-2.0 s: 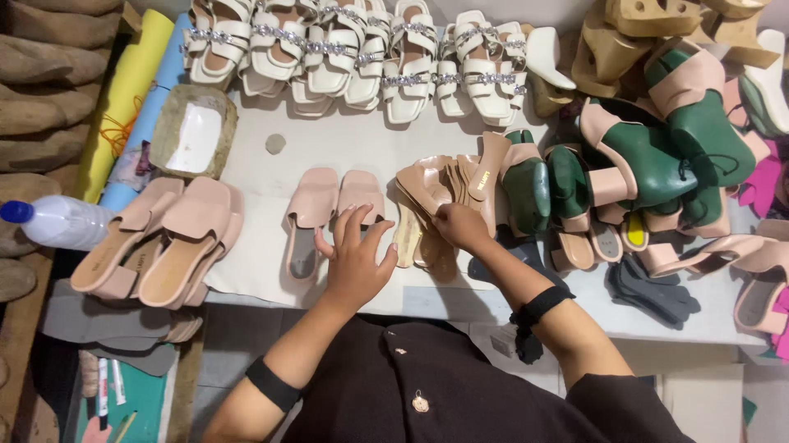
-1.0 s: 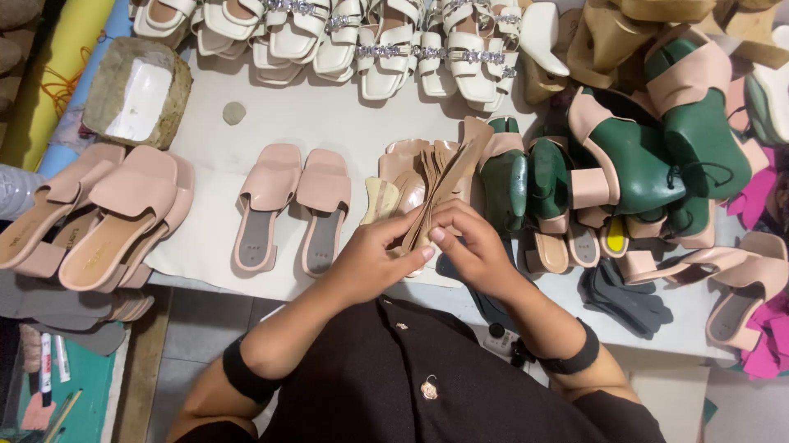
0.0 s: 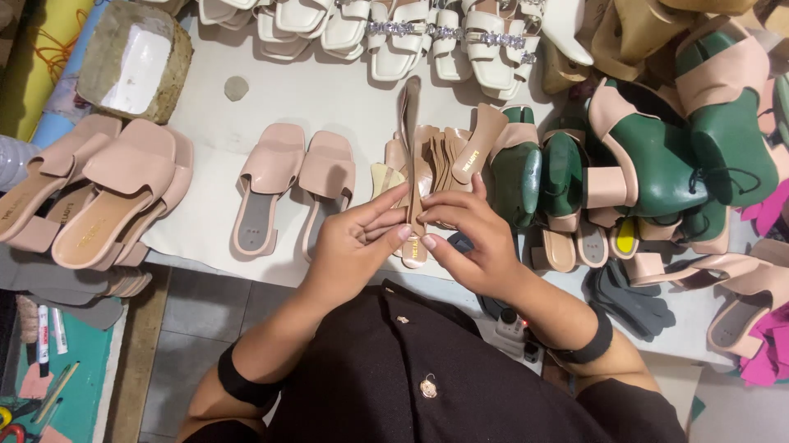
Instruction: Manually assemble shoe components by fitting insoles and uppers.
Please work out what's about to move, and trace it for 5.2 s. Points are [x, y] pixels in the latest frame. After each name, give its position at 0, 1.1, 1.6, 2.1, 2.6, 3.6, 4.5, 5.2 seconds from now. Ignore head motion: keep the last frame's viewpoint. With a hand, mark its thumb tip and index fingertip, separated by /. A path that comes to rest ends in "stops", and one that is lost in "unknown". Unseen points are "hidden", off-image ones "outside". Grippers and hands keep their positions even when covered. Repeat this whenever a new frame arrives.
tan insole with gold lettering: [413, 154] [474, 131] [429, 128] [417, 135] [421, 169] [488, 269] [498, 230] [273, 226]
tan insole with gold lettering: [408, 154] [447, 125] [409, 123] [396, 131] [399, 164] [338, 270] [402, 187] [402, 187]
left hand: [407, 233]/[407, 183] [423, 238]/[408, 177] [411, 223]/[408, 188] [412, 217]/[403, 186] [404, 221]/[395, 225] [293, 251]/[282, 270] [363, 233]/[365, 238] [263, 241]/[293, 236]
right hand: [428, 239]/[424, 221] [434, 238]/[430, 231] [431, 225]/[428, 218] [440, 217]/[433, 215] [443, 219]/[440, 213] [560, 266]/[553, 272] [534, 244]/[523, 245] [296, 267]/[278, 236]

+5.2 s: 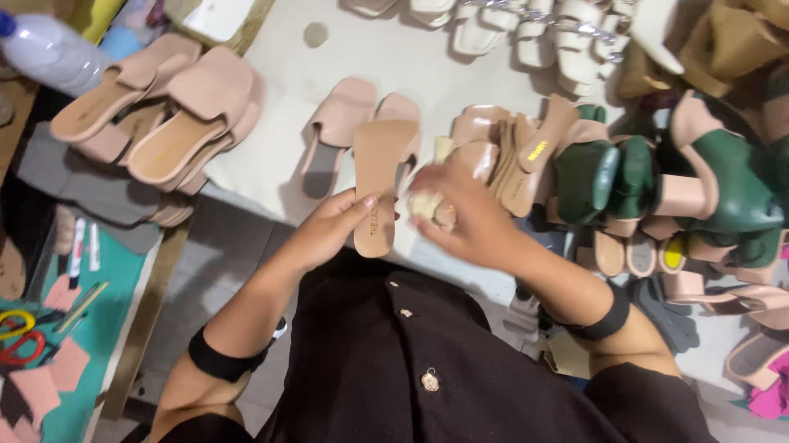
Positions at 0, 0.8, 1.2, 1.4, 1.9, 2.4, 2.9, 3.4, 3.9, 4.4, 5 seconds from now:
tan insole with gold lettering: [378, 185] [300, 137] [344, 129] [357, 128] [346, 121] [308, 138] stops
left hand: [370, 197]/[391, 199] [240, 175]/[254, 159] [256, 175]/[268, 158] [281, 174]/[290, 155] [292, 162]/[308, 121] [284, 144]/[302, 124] [276, 152]/[296, 128] [282, 181]/[296, 133] [288, 179]/[295, 141] [291, 187]/[299, 130] [298, 179]/[302, 121]
right hand: [415, 229]/[409, 195] [319, 107]/[322, 104] [367, 105]/[369, 97] [380, 99]/[381, 93] [365, 100]/[365, 96] [325, 112]/[327, 113] [319, 114]/[322, 116] [320, 112]/[324, 113] [318, 113]/[323, 114] [320, 116]/[327, 116] [322, 121]/[327, 117]

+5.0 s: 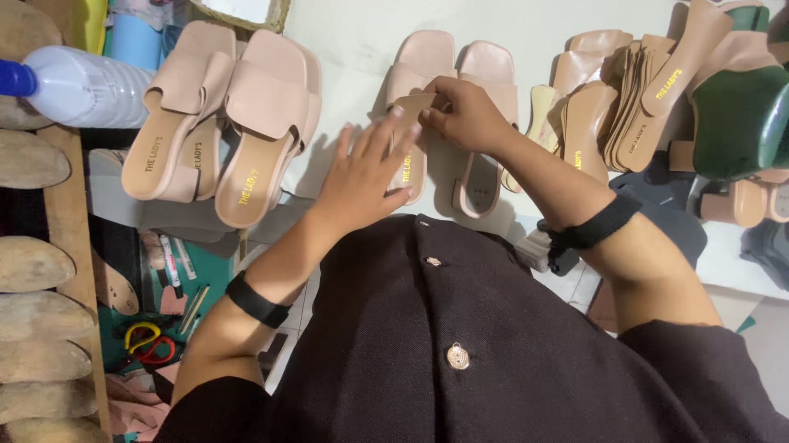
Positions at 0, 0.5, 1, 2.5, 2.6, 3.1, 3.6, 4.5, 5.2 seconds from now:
tan insole with gold lettering: [411, 143] [406, 145] [401, 162] [404, 149] [405, 151] [406, 150] [406, 141] [403, 128] [401, 167]
left hand: [412, 192]/[414, 127] [404, 198]/[422, 167] [399, 155]/[400, 142] [406, 149]/[405, 114] [405, 148]/[399, 111] [399, 147]/[393, 110] [432, 155]/[428, 128] [445, 156]/[403, 113] [404, 220]/[412, 183]
right hand: [423, 112]/[426, 104] [423, 119]/[426, 105] [430, 157]/[415, 134] [436, 98]/[437, 91] [432, 98]/[436, 91] [428, 98]/[437, 92] [429, 99]/[435, 91] [437, 94]/[434, 86] [426, 177]/[420, 153]

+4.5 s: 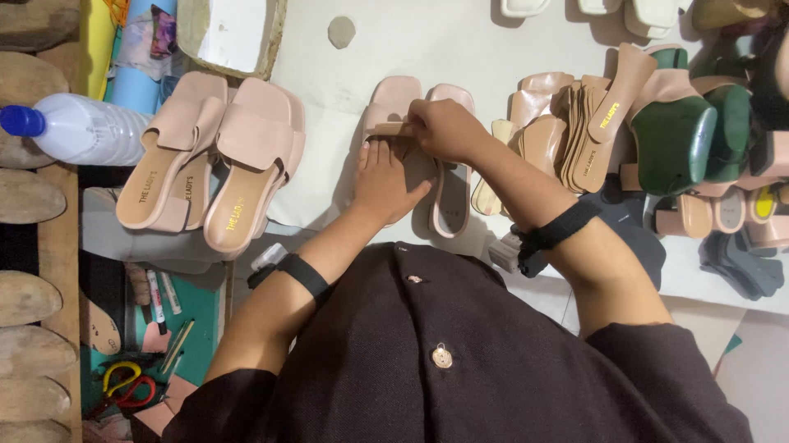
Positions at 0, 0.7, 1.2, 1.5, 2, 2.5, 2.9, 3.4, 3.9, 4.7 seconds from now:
tan insole with gold lettering: [388, 160] [388, 196] [393, 204] [394, 203] [392, 200] [385, 201] [377, 199] [383, 192] [385, 201] [385, 201]
left hand: [428, 184]/[388, 147] [392, 244]/[399, 210] [395, 254]/[385, 216] [387, 246]/[388, 219] [387, 244]/[386, 245] [389, 244]/[389, 240] [391, 249]/[392, 232] [385, 237]/[398, 224] [388, 241]/[393, 230] [381, 229]/[391, 202]
right hand: [418, 130]/[414, 123] [410, 204]/[404, 182] [413, 248]/[397, 209] [417, 268]/[391, 240] [395, 246]/[384, 215] [386, 196]/[381, 159] [389, 205]/[387, 174] [384, 187]/[387, 168] [396, 224]/[392, 184] [408, 257]/[391, 225]

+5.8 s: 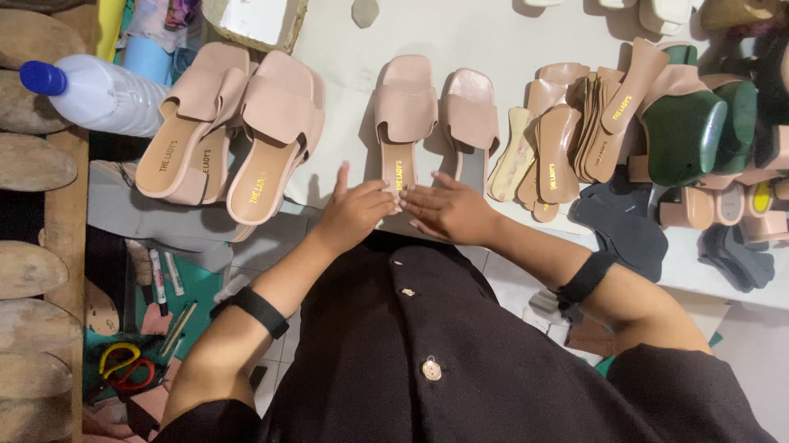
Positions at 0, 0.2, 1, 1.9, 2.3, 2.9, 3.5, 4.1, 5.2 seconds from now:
tan insole with gold lettering: [397, 166] [397, 166] [397, 166] [397, 166] [397, 166] [397, 166] [397, 166] [397, 166] [229, 227]
pink block-heel mule sandal: [402, 132] [402, 132] [402, 132] [402, 132] [402, 132] [402, 132] [402, 132] [395, 149] [231, 165]
left hand: [388, 210]/[393, 209] [390, 217]/[392, 210] [397, 222]/[389, 165] [413, 212]/[391, 148] [408, 216]/[386, 146] [412, 205]/[387, 156] [390, 243]/[403, 211] [420, 227]/[400, 170] [242, 284]/[207, 236]
right hand: [417, 221]/[403, 200] [415, 225]/[404, 213] [409, 216]/[409, 161] [401, 223]/[401, 139] [396, 223]/[406, 152] [425, 223]/[415, 186] [434, 245]/[408, 209] [442, 220]/[437, 182] [424, 227]/[419, 181]

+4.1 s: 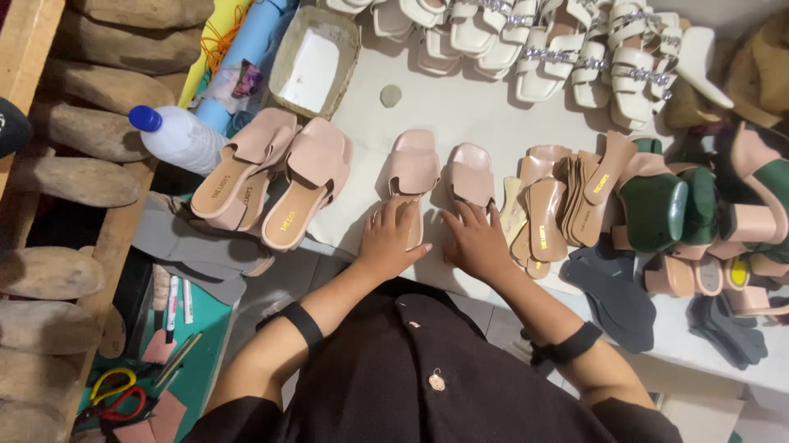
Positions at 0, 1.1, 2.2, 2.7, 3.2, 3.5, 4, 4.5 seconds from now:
tan insole with gold lettering: [408, 215] [279, 219] [234, 169] [220, 174] [221, 165] [230, 165] [220, 167] [204, 175]
pink block-heel mule sandal: [409, 187] [289, 172] [252, 144] [241, 156] [243, 148] [248, 145] [243, 152] [247, 143]
left hand: [428, 249]/[414, 198] [284, 262]/[271, 212] [249, 188]/[247, 152] [226, 188]/[230, 156] [229, 178]/[211, 142] [247, 183]/[236, 158] [236, 176]/[201, 143] [230, 168]/[191, 134]
right hand: [447, 245]/[444, 212] [431, 250]/[429, 209] [392, 251]/[385, 219] [395, 251]/[388, 220] [397, 252]/[390, 220] [396, 252]/[389, 221] [399, 248]/[393, 217] [411, 244]/[407, 212]

